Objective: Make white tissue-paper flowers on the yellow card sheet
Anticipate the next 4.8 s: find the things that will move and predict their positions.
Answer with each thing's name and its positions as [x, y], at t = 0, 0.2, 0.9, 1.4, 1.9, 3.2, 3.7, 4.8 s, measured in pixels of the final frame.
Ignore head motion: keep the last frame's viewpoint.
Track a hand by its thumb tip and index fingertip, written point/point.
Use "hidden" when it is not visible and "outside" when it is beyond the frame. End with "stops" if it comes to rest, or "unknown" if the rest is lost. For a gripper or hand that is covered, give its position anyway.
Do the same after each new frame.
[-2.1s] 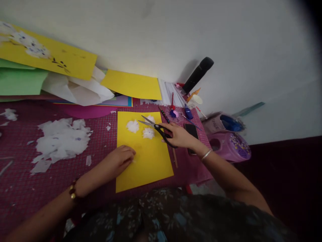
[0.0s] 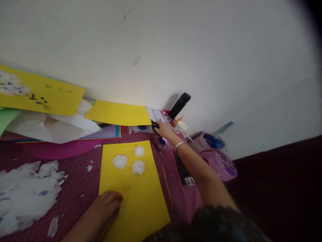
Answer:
flat pointed wooden stick: [167, 186] [167, 186] [167, 181] [170, 184] [171, 160] [157, 171] [157, 174] [150, 186]
small white tissue piece: hidden hidden [114, 203] [94, 177] hidden [83, 177] [119, 170] [135, 189]
left hand: [116, 207]/[119, 214] [116, 204]/[115, 213] [116, 200]/[111, 203] [94, 179]/[91, 171] [126, 146]/[121, 151] [84, 176]/[78, 177] [122, 175]/[118, 174] [139, 185]/[135, 189]
right hand: [154, 129]/[154, 125] [151, 126]/[149, 121] [171, 186]/[170, 185] [168, 180]/[166, 175] [166, 161]/[163, 154] [154, 157]/[154, 165] [153, 166]/[154, 168] [139, 189]/[143, 189]

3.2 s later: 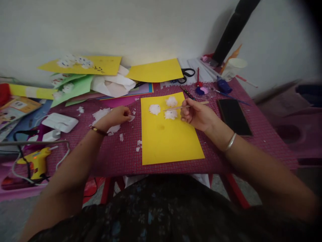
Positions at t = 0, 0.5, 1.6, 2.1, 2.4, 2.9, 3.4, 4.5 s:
flat pointed wooden stick: [186, 107] [186, 110] [177, 117] [177, 117] [178, 116] [182, 111] [182, 109] [183, 108]
small white tissue piece: [132, 118] [151, 109] [165, 122] [164, 119] [153, 116] [159, 121] [163, 123] [161, 123]
left hand: [132, 118]/[129, 118] [154, 113]/[151, 113] [166, 117]/[165, 122] [160, 116]/[156, 121] [151, 116]/[150, 119] [158, 122]/[157, 125] [159, 124]/[161, 127] [158, 122]/[158, 125]
right hand: [184, 97]/[185, 106] [182, 104]/[185, 110] [168, 123]/[172, 123] [170, 121]/[171, 120] [172, 118]/[170, 119] [174, 110]/[167, 115] [174, 108]/[169, 116] [176, 106]/[171, 115]

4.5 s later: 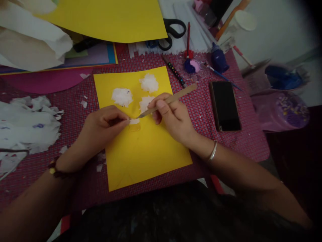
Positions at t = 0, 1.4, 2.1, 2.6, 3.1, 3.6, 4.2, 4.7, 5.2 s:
flat pointed wooden stick: [168, 101] [168, 98] [168, 99] [168, 100] [163, 113] [160, 113] [166, 106] [167, 104] [162, 106]
small white tissue piece: hidden hidden [38, 103] [28, 101] [145, 117] [139, 112] [114, 120] [122, 126] [126, 124]
left hand: [128, 120]/[129, 124] outside [40, 111]/[27, 112] [24, 104]/[29, 107] [149, 121]/[137, 129] [136, 115]/[129, 112] [116, 118]/[111, 116] [125, 128]/[129, 117] [129, 127]/[130, 120]
right hand: [155, 98]/[147, 110] [157, 97]/[155, 105] [157, 98]/[153, 106] [154, 97]/[154, 106] [141, 120]/[152, 113] [146, 114]/[148, 113] [152, 103]/[150, 112] [153, 98]/[153, 110] [145, 101]/[147, 111]

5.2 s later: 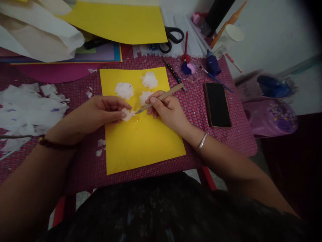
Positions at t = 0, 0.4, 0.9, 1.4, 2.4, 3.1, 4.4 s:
flat pointed wooden stick: [160, 99] [158, 99] [161, 98] [158, 100] [157, 104] [159, 106] [148, 115]
small white tissue piece: [126, 115] [127, 111] [127, 109] [123, 104] [119, 107] [124, 122] [129, 113]
left hand: [129, 117]/[130, 111] [131, 111]/[127, 112] [131, 109]/[127, 111] [125, 104]/[118, 101] [121, 107]/[117, 104] [122, 118]/[123, 120] [128, 106]/[130, 105]
right hand: [145, 93]/[146, 104] [142, 95]/[144, 104] [149, 92]/[148, 103] [145, 97]/[143, 104] [144, 104]/[140, 111] [145, 105]/[139, 110] [131, 117]/[130, 118]

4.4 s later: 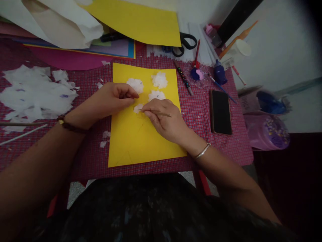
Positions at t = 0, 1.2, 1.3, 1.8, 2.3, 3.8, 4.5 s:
flat pointed wooden stick: [156, 112] [172, 93] [173, 93] [169, 96] [167, 96] [170, 94] [175, 94]
left hand: [136, 102]/[138, 100] [137, 112]/[132, 115] [136, 111]/[132, 115] [136, 106]/[134, 109] [137, 111]/[135, 110] [142, 106]/[139, 107] [40, 94]/[43, 96]
right hand: [141, 111]/[137, 113] [162, 85]/[157, 98] [162, 83]/[158, 98] [156, 89]/[154, 101] [156, 91]/[151, 100] [160, 83]/[157, 96] [168, 87]/[164, 97]

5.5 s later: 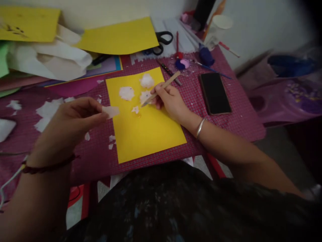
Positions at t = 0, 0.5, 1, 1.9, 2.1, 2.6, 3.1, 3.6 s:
flat pointed wooden stick: [162, 88] [157, 93] [155, 94] [155, 97] [153, 100] [162, 95] [156, 99] [162, 92]
small white tissue piece: [111, 112] [127, 102] [126, 105] [138, 113] stops
left hand: [109, 116]/[103, 114] [126, 104]/[121, 102] [124, 105]/[121, 106] [138, 110]/[133, 110] [139, 107]/[133, 108] [131, 109]/[131, 107] [136, 110]/[139, 109] [136, 109]/[137, 112]
right hand: [150, 80]/[151, 93] [145, 88]/[148, 98] [142, 92]/[145, 99] [141, 99]/[145, 106] [141, 101]/[142, 107] [147, 93]/[149, 100] [142, 100]/[144, 106] [148, 90]/[150, 99]

